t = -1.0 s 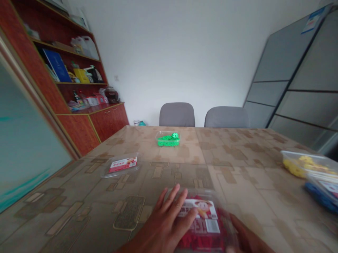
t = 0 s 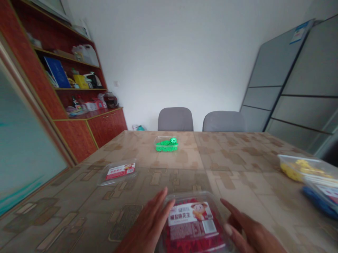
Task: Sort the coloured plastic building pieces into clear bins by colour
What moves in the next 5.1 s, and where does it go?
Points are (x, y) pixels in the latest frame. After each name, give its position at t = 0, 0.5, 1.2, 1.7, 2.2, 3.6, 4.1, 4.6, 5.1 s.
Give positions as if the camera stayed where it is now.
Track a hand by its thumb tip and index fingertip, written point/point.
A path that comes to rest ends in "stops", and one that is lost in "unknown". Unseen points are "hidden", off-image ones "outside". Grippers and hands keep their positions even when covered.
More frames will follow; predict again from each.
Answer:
lidded clear bin of red pieces: (193, 226) (192, 217) (233, 157) (253, 158) (256, 159) stops
clear bin of green pieces: (167, 145) (167, 145) (167, 145) (167, 145) (166, 145) (181, 221) (182, 219) (182, 219) (190, 226)
clear lid with red and white label: (119, 171) (119, 171) (119, 171) (119, 171) (119, 171) (122, 170) (120, 173) (131, 163) (185, 216)
left hand: outside/(172, 204) outside/(174, 196) (237, 172)/(224, 150) (220, 174)/(222, 164) (157, 140)/(155, 138) (123, 182)/(127, 164) (119, 184)/(126, 165) (123, 177)/(133, 161) (163, 234)/(183, 204)

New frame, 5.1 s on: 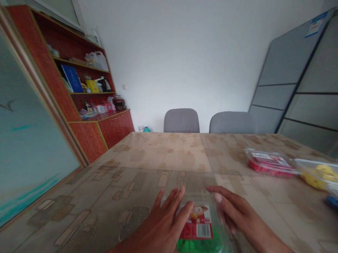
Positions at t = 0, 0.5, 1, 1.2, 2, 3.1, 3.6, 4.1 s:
clear bin of green pieces: (200, 232) (195, 237) (193, 238) (194, 237) (193, 239) (197, 244) (197, 244) (198, 239)
clear lid with red and white label: (194, 221) (194, 231) (192, 233) (193, 232) (193, 234) (195, 237) (196, 236) (195, 232)
left hand: (172, 238)/(191, 209) (167, 220)/(176, 199) (169, 202)/(166, 212) (168, 201)/(165, 213) (165, 208)/(171, 195) outside/(198, 226) outside/(200, 224) outside/(193, 222)
right hand: (214, 194)/(205, 192) (210, 204)/(208, 210) (209, 201)/(207, 210) stops

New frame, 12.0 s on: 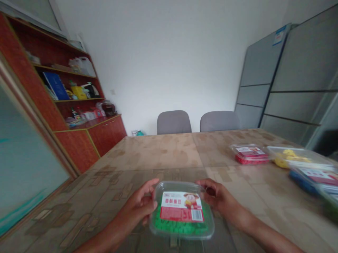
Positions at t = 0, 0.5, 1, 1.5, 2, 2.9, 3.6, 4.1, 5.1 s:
clear bin of green pieces: (182, 214) (151, 230) (149, 236) (149, 235) (151, 236) (157, 231) (156, 230) (162, 227) (162, 231)
clear lid with red and white label: (182, 207) (151, 223) (149, 228) (149, 228) (152, 230) (158, 225) (158, 225) (162, 222) (163, 227)
left hand: (159, 201)/(158, 181) (135, 209)/(137, 201) (133, 206)/(131, 207) (132, 208)/(129, 212) (131, 210)/(127, 210) (140, 212)/(138, 212) (139, 213)/(144, 214) (140, 212)/(141, 213) (143, 214)/(141, 217)
right hand: (199, 194)/(195, 188) (165, 195)/(171, 205) (164, 197)/(165, 206) (143, 205)/(140, 210) (142, 205)/(138, 205) (133, 202)/(134, 203) (135, 200)/(135, 205) (141, 201)/(138, 204) (148, 206)/(146, 206)

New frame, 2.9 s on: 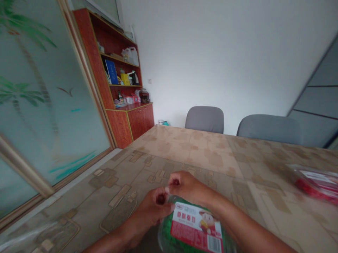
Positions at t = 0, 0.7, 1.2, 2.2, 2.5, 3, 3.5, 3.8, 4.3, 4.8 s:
clear bin of green pieces: (194, 232) (195, 233) (200, 231) (203, 237) (203, 240) (203, 239) (204, 241) (205, 242) (199, 241) (193, 233)
clear lid with red and white label: (196, 226) (197, 228) (200, 225) (204, 233) (204, 235) (204, 233) (206, 237) (206, 237) (200, 236) (193, 228)
left hand: (178, 204)/(172, 202) (179, 206)/(180, 207) (178, 204)/(176, 205) (183, 209)/(177, 209) (184, 209)/(177, 212) (185, 207)/(178, 203) (184, 210)/(178, 206) (183, 211)/(177, 208) (180, 199)/(169, 201) (174, 194)/(170, 190)
right hand: (170, 191)/(171, 193) (171, 189)/(172, 194) (176, 192)/(174, 194) (185, 202)/(183, 200) (190, 207)/(187, 201) (189, 205)/(186, 200) (191, 207)/(186, 203) (189, 208)/(185, 202) (193, 212)/(191, 204) (195, 204)/(194, 199)

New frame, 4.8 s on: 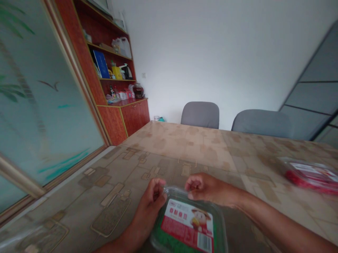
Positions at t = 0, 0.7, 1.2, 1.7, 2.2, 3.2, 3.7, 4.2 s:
clear bin of green pieces: (187, 229) (190, 231) (189, 218) (191, 218) (190, 217) (193, 225) (198, 227) (197, 219)
clear lid with red and white label: (187, 223) (189, 226) (189, 212) (190, 211) (190, 209) (193, 218) (198, 220) (197, 212)
left hand: (168, 191)/(165, 187) (173, 193)/(172, 191) (169, 190)/(169, 176) (177, 238)/(172, 180) (178, 250)/(183, 198) (165, 187)/(163, 196) (172, 193)/(173, 202) (169, 189)/(168, 200)
right hand: (190, 200)/(189, 195) (211, 217)/(213, 207) (205, 191)/(208, 193) outside/(214, 228) (224, 243)/(217, 235) (171, 189)/(169, 190) (168, 189)/(172, 195) (171, 177)/(176, 184)

